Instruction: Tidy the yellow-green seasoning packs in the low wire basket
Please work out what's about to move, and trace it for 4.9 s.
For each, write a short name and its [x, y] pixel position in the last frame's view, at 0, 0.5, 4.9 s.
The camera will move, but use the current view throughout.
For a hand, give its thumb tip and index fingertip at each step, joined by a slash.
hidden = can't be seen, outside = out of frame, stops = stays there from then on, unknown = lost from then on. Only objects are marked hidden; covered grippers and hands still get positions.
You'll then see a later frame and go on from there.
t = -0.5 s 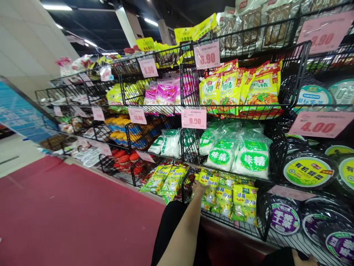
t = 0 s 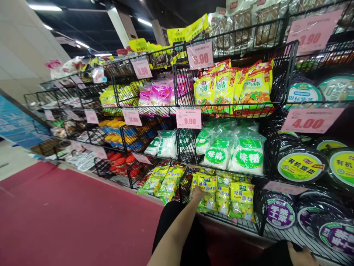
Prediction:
yellow-green seasoning pack: [242, 199] [230, 190] [242, 202]
left hand: [208, 194]/[199, 188] [231, 193]/[227, 188] unknown

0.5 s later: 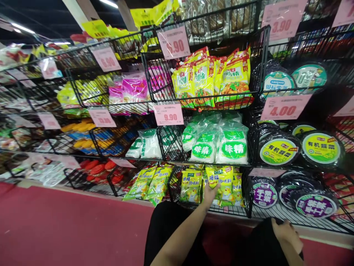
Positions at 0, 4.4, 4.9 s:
yellow-green seasoning pack: [191, 185] hidden [189, 195]
yellow-green seasoning pack: [220, 181] [232, 190] [232, 190]

